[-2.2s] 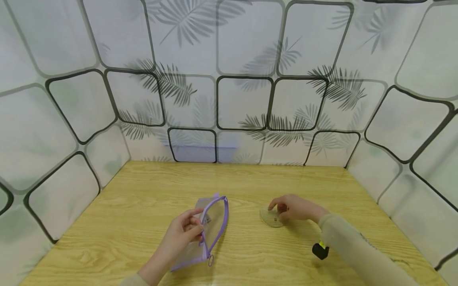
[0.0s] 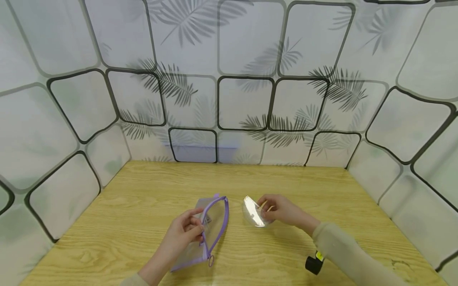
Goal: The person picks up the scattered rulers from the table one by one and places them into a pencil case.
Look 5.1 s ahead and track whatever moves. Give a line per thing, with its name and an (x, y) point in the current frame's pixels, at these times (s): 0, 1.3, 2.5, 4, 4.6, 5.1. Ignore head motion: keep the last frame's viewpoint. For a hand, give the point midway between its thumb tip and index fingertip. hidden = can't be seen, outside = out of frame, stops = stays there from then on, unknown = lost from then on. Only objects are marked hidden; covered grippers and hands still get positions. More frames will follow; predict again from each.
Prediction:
clear plastic protractor: (254, 213) (236, 218) (218, 217) (211, 219) hidden hidden
right hand: (258, 211) (240, 216) (225, 215) (222, 213) (233, 205) (246, 201)

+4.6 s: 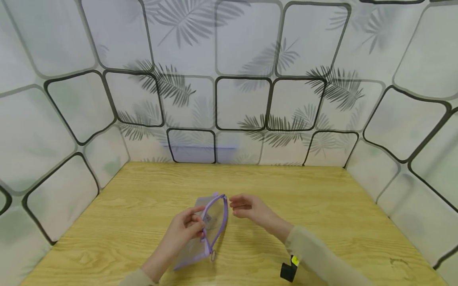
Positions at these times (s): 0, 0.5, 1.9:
left hand: (204, 215) (204, 215) (217, 224)
right hand: (232, 205) (245, 201) (255, 202)

